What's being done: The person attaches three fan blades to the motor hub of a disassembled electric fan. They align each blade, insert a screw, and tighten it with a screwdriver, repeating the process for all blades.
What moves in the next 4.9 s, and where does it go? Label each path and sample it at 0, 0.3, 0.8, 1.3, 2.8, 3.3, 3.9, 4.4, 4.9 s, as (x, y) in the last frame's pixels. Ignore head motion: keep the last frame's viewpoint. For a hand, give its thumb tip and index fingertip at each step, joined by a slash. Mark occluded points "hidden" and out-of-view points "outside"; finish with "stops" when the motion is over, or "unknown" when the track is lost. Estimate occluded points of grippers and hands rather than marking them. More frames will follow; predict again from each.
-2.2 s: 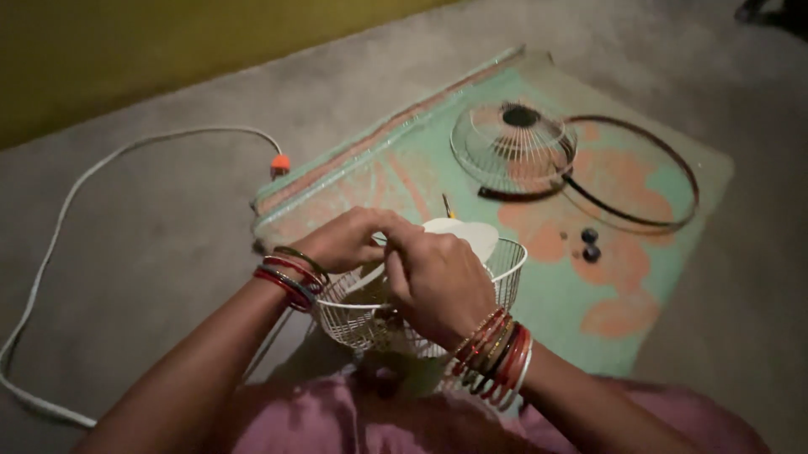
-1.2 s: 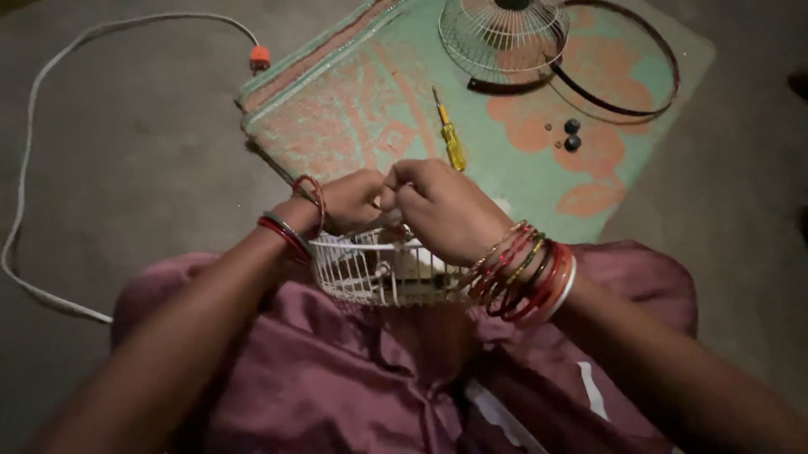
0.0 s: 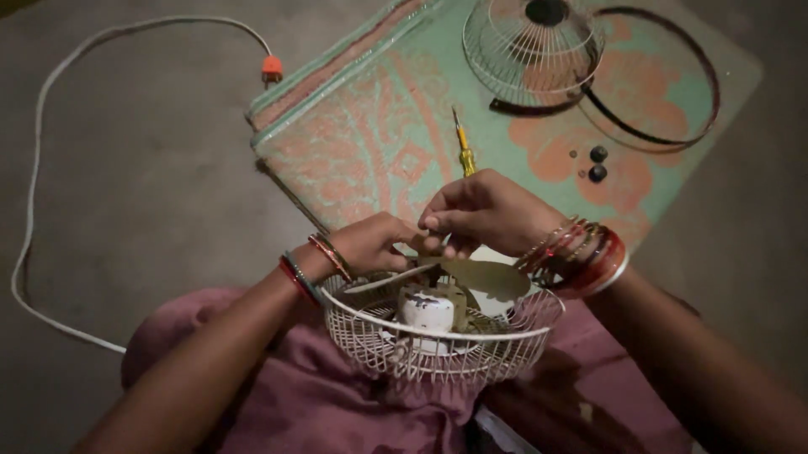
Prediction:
white plastic fan blade assembly: (439, 267) (436, 278) (441, 293) (438, 282) (397, 177) (410, 166) (420, 153) (426, 169) (427, 173)
fan motor with white rear wire guard: (432, 315) (435, 328) (435, 349) (420, 344) (426, 228) (435, 213) (440, 200) (446, 213) (444, 212)
left hand: (417, 268)/(441, 245) (414, 279)/(439, 260) (414, 292)/(451, 270) (412, 287)/(447, 266) (397, 202)/(408, 185) (403, 194)/(413, 180) (411, 183)/(418, 178) (417, 201)/(413, 182) (425, 193)/(436, 172)
right hand: (430, 219)/(424, 231) (444, 259)/(429, 257) (458, 272)/(446, 272) (479, 316)/(470, 304) (458, 86)/(455, 86) (453, 96)/(448, 105) (457, 119)/(444, 130) (452, 154)/(444, 158) (457, 163)/(447, 163)

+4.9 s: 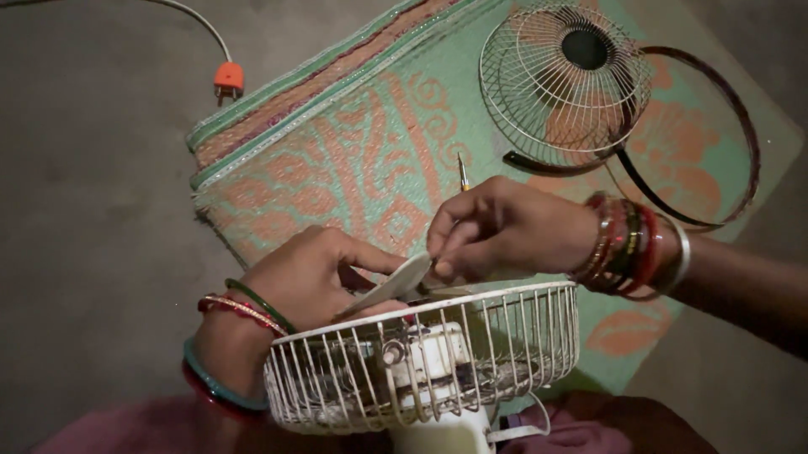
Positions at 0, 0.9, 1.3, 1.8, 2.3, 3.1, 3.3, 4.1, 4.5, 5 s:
white plastic fan blade assembly: (407, 277) (406, 328) (384, 377) (374, 398) (343, 304) (394, 351) (393, 362) (400, 365) (403, 367) (406, 361)
fan motor with white rear wire guard: (424, 357) (404, 439) outside outside stops
left hand: (402, 311)/(419, 272) (356, 343)/(372, 310) (335, 395)/(361, 358) (322, 422)/(349, 387) (283, 333)/(315, 312) (360, 391)/(368, 344) (367, 393)/(376, 335) (372, 388)/(384, 327) (374, 393)/(385, 332) (375, 378)/(390, 332)
right hand: (447, 271)/(433, 265) (526, 263)/(530, 249) (493, 331)/(492, 315) (461, 352)/(453, 331) (506, 345)/(483, 297) (448, 365)/(436, 333) (446, 376)/(429, 342) (451, 381)/(448, 348) (447, 388)/(446, 356) (440, 386)/(440, 356)

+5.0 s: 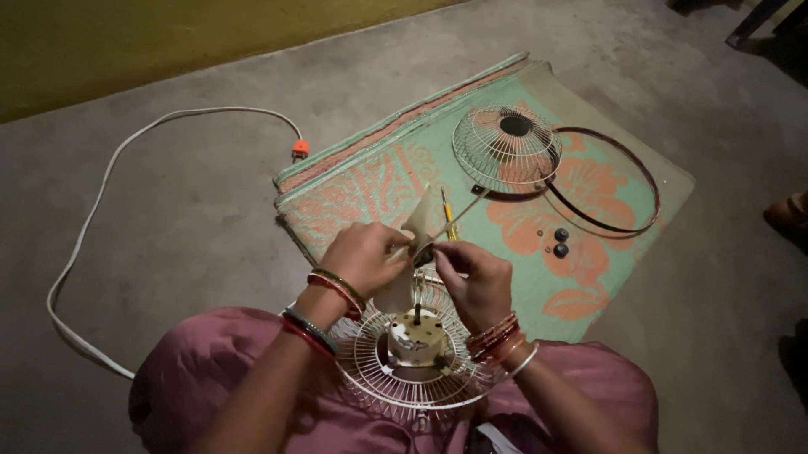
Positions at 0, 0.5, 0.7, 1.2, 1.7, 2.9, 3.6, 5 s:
white plastic fan blade assembly: (420, 247) (425, 250) (425, 252) (425, 263) (420, 265) (418, 248) (420, 240) (412, 254)
left hand: (406, 256)/(412, 239) (410, 262)/(409, 252) (410, 262)/(411, 251) (408, 277)/(410, 265) (405, 281)/(409, 265) (409, 260)/(404, 250) (405, 252)/(408, 237) (395, 262)/(394, 247)
right hand: (438, 255)/(437, 241) (439, 263)/(438, 250) (437, 267)/(437, 255) (434, 281)/(434, 270) (429, 275)/(435, 270) (433, 249)/(436, 246) (442, 240)/(437, 232) (472, 287)/(464, 282)

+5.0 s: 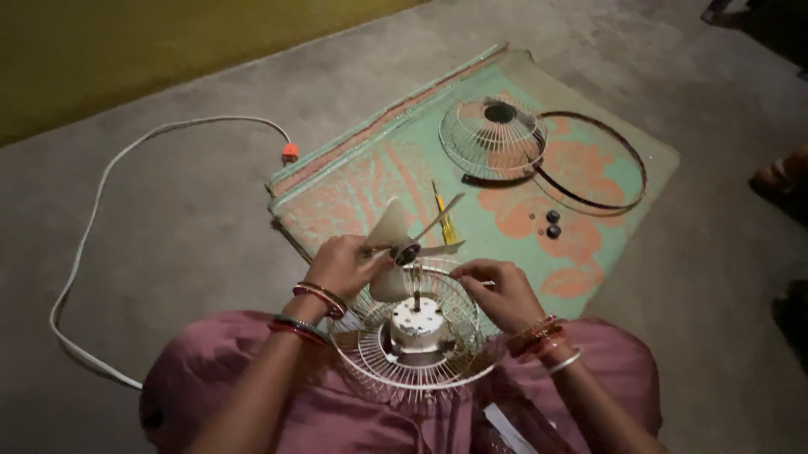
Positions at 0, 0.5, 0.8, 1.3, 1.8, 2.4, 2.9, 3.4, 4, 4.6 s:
white plastic fan blade assembly: (404, 251) (409, 267) (405, 264) (398, 252) (394, 242) (394, 234) (392, 232) (392, 237) (391, 234) (401, 245)
fan motor with white rear wire guard: (417, 327) (416, 330) (414, 325) (407, 304) (404, 294) (401, 290) (398, 288) (399, 293) (409, 313) (418, 324)
left hand: (387, 259)/(385, 245) (391, 272)/(387, 260) (387, 269)/(383, 258) (383, 258)/(380, 247) (378, 248)/(377, 238) (375, 246)/(374, 231) (371, 245)/(378, 228) (371, 250)/(379, 233) (366, 251)/(374, 228) (383, 263)/(387, 240)
right hand: (464, 279)/(457, 275) (454, 333)/(456, 338) (455, 319)/(467, 336) (446, 260)/(464, 282) (439, 229)/(456, 254) (431, 214)/(450, 235) (425, 206)/(451, 227) (424, 221)/(444, 245) (434, 284)/(454, 303) (443, 292)/(456, 306)

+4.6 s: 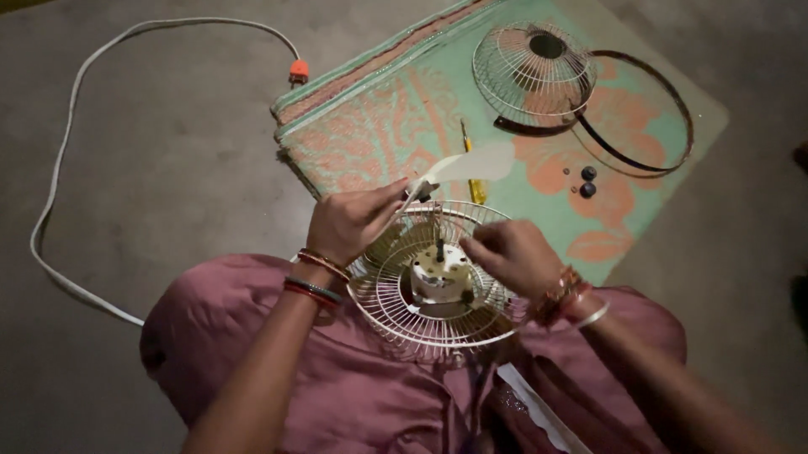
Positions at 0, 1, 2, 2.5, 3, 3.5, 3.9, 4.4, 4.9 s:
white plastic fan blade assembly: (423, 187) (407, 160) (386, 156) (400, 171) (413, 159) (428, 174) (424, 167) (419, 160) (419, 158)
left hand: (400, 206)/(407, 179) (387, 186)/(387, 156) (370, 179)/(372, 168) (374, 193)/(381, 168) (377, 183)/(388, 159) (410, 186)/(414, 170) (402, 185)/(402, 165) (404, 170)/(399, 158) (404, 166)/(399, 157)
right hand: (465, 243)/(477, 258) (402, 232)/(399, 227) (435, 200)/(434, 192) (479, 178)/(482, 174) (503, 193)/(503, 185) (497, 194)/(492, 186) (483, 188)/(476, 177) (461, 168)/(454, 156) (448, 162)/(444, 152)

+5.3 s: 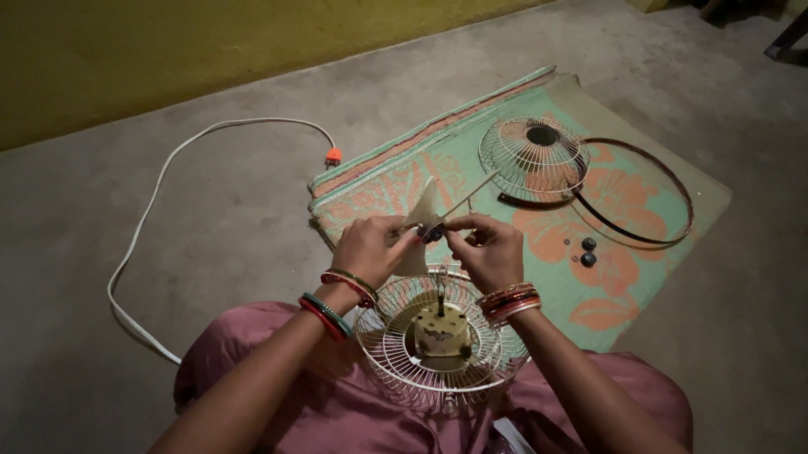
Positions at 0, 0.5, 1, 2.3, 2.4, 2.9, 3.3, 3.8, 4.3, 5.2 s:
white plastic fan blade assembly: (428, 228) (428, 230) (427, 231) (414, 232) (408, 230) (365, 222) (289, 225) (215, 220) (228, 232) (264, 224)
left hand: (418, 233)/(413, 222) (416, 237)/(414, 227) (413, 241)/(414, 233) (402, 243)/(403, 234) (397, 241)/(400, 231) (352, 239)/(352, 221) (272, 251)/(271, 228) (202, 265)/(182, 231) (209, 268)/(201, 252) (246, 251)/(243, 224)
right hand: (449, 230)/(447, 223) (449, 234)/(447, 225) (445, 246)/(442, 235) (423, 237)/(429, 239) (418, 235)/(422, 236) (375, 229)/(378, 231) (303, 233)/(308, 228) (234, 229)/(235, 218) (262, 225)/(255, 214) (291, 223)/(288, 211)

